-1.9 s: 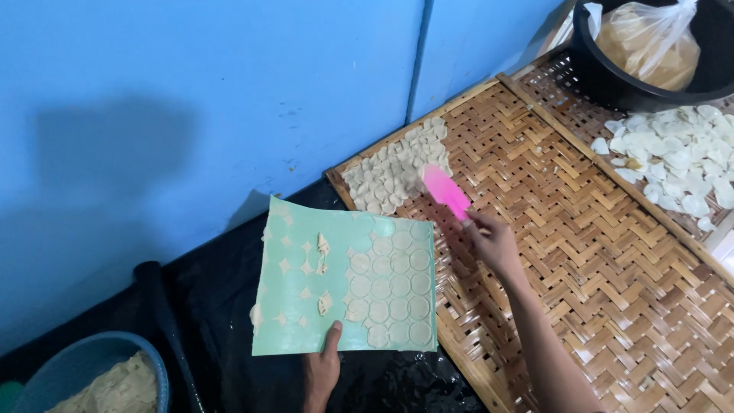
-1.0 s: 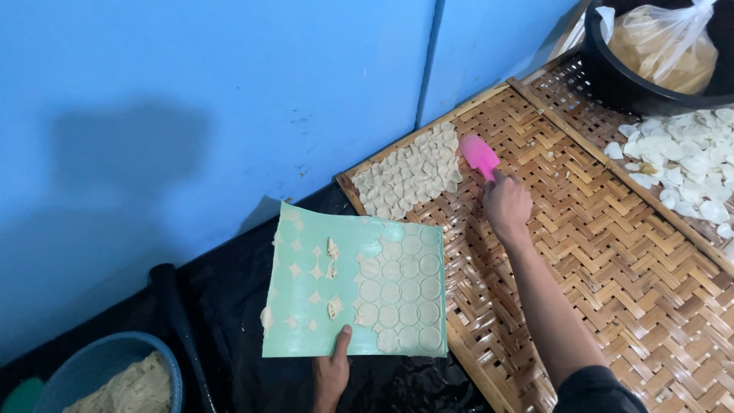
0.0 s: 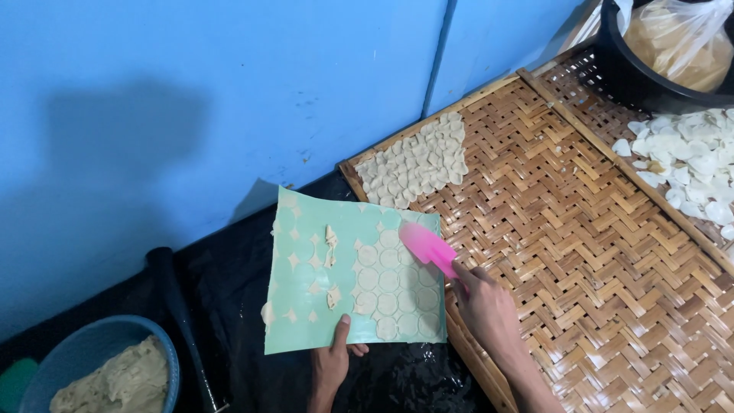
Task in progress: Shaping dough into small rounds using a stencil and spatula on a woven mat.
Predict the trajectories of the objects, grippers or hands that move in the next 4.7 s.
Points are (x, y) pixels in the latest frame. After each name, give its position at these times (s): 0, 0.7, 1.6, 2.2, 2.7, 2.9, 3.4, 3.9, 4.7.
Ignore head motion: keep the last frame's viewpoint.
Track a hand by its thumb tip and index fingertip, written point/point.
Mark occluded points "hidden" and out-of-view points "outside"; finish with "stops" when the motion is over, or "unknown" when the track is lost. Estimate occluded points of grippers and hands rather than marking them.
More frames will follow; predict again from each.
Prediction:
pink spatula: (430, 249) (423, 248) (482, 166) (491, 160) (451, 226) (439, 239) (435, 238) (433, 237) (486, 168)
right hand: (454, 282)/(454, 264) (449, 279)/(447, 267) (492, 199)/(496, 188) (500, 185)/(504, 174) (472, 263)/(474, 246) (463, 275)/(463, 259) (455, 265)/(456, 254) (459, 267)/(456, 254) (493, 199)/(498, 189)

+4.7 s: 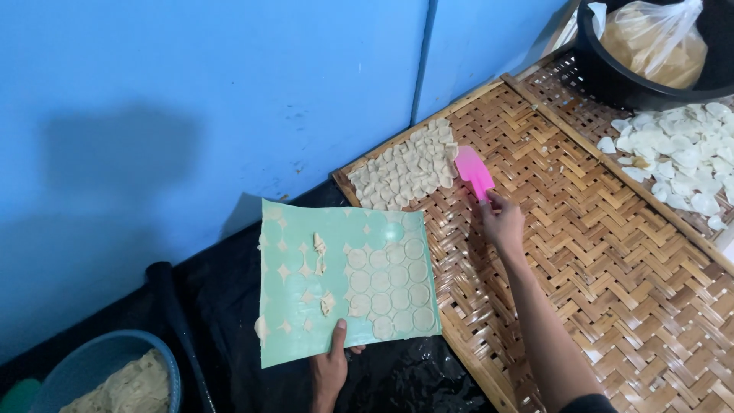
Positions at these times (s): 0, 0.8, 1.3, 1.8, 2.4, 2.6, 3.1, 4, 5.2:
pink spatula: (475, 172) (472, 190) (436, 244) (430, 247) (427, 245) (443, 224) (481, 186) (436, 230) (424, 221)
small dough round: hidden hidden (396, 238) (396, 238) (394, 234) (413, 209) (459, 167) hidden hidden
right hand: (483, 203)/(488, 193) (491, 227)/(493, 212) (456, 279)/(458, 260) (454, 275)/(454, 262) (458, 278)/(453, 266) (468, 264)/(462, 253) (489, 216)/(494, 207) (458, 266)/(460, 250) (449, 250)/(448, 240)

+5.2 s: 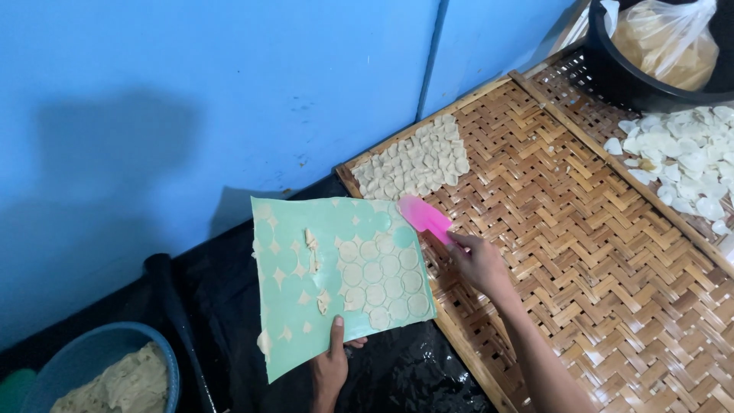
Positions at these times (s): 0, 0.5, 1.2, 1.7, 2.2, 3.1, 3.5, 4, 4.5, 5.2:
green stencil sheet: (341, 273) (340, 273) (340, 273) (332, 271) (315, 268) (362, 298) (340, 295) (326, 286) (325, 296) (322, 304)
pink spatula: (428, 218) (443, 202) (490, 197) (486, 217) (414, 285) (426, 222) (424, 226) (408, 259) (363, 284) (347, 292)
left hand: (339, 317)/(350, 320) (339, 318)/(349, 320) (341, 319)/(340, 316) (333, 315)/(345, 315) (345, 323)/(347, 309) (303, 312)/(310, 295) (300, 310)/(304, 298) (290, 307)/(291, 296) (288, 315)/(288, 302) (291, 326)/(292, 315)
right hand: (453, 247)/(452, 238) (466, 237)/(461, 227) (503, 230)/(505, 220) (472, 261)/(484, 259) (367, 326)/(367, 320) (418, 267)/(421, 267) (423, 264)/(421, 262) (408, 280)/(413, 284) (392, 307)/(393, 297) (378, 320)/(374, 303)

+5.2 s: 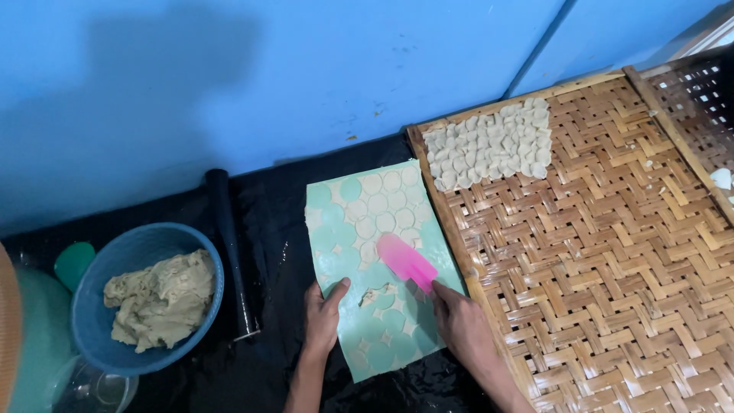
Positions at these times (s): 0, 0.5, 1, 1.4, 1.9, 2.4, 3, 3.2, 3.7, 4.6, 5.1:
pink spatula: (408, 263) (405, 264) (409, 257) (400, 249) (399, 246) (414, 252) (403, 262) (404, 263) (403, 277) (399, 278) (398, 291)
right hand: (436, 299)/(434, 282) (435, 293)/(432, 285) (439, 289)/(438, 274) (437, 278)/(433, 261) (440, 261)/(429, 242) (448, 278)/(446, 266) (432, 290)/(435, 280) (431, 291)/(433, 281) (434, 304)/(427, 298) (434, 302)/(435, 291) (436, 310)/(433, 298)

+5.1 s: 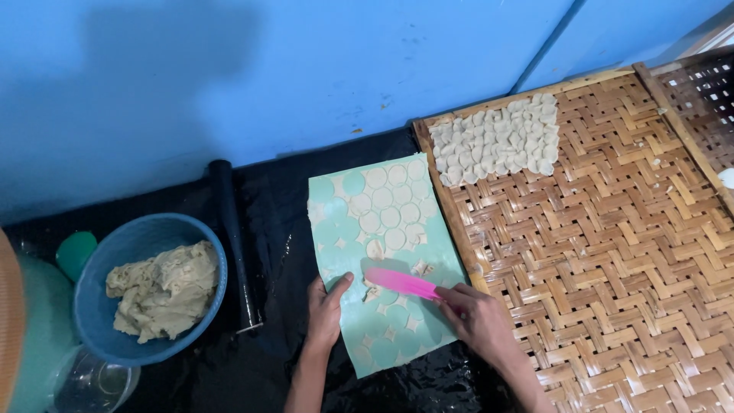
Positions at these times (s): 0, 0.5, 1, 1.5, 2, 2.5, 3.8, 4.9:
green stencil sheet: (381, 263) (382, 264) (381, 265) (399, 253) (424, 259) (426, 259) (431, 252) (431, 251)
pink spatula: (404, 283) (418, 257) (412, 260) (570, 188) (583, 116) (596, 110) (476, 252) (491, 259)
small dough round: (395, 239) (392, 240) (379, 246) (553, 160) (571, 91) (569, 100) stops
left hand: (349, 277)/(351, 266) (350, 276)/(352, 266) (349, 278)/(351, 267) (358, 261)/(364, 249) (379, 261)/(384, 254) (380, 258)/(383, 249) (390, 250)/(389, 241) (389, 250)/(391, 242)
right hand: (441, 303)/(438, 291) (446, 286)/(449, 277) (443, 290)/(440, 282) (576, 225)/(573, 221) (588, 134)/(594, 136) (600, 132)/(607, 135) (500, 293)/(504, 278) (514, 303)/(518, 288)

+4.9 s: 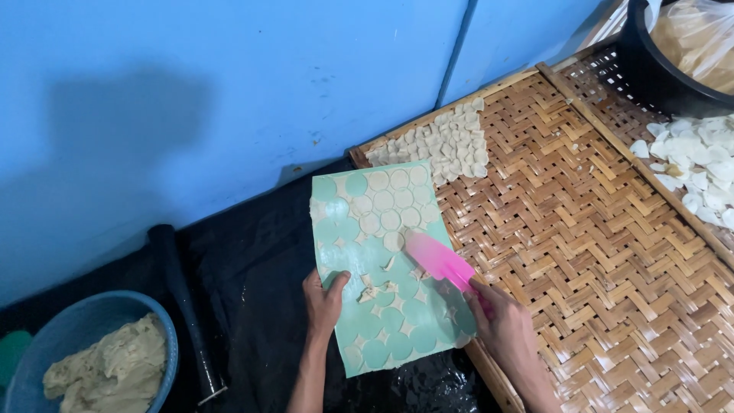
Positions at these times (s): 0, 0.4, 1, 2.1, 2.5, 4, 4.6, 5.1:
green stencil sheet: (385, 266) (388, 268) (388, 269) (386, 272) (389, 270) (406, 277) (401, 281) (400, 280)
pink spatula: (442, 262) (436, 256) (436, 251) (424, 252) (460, 226) (503, 147) (435, 249) (426, 258)
small dough round: (393, 241) (393, 241) (393, 241) (391, 246) (432, 211) hidden (486, 113) (486, 113)
left hand: (345, 274)/(346, 265) (347, 275)/(348, 266) (347, 275)/(348, 266) (344, 278)/(344, 269) (346, 276)/(348, 272) (361, 279)/(361, 273) stops
right hand: (470, 298)/(472, 283) (460, 291)/(462, 277) (458, 284)/(461, 269) (459, 280)/(455, 270) (487, 265)/(480, 260) (517, 179)/(520, 173) (459, 281)/(461, 269) (456, 290)/(453, 277)

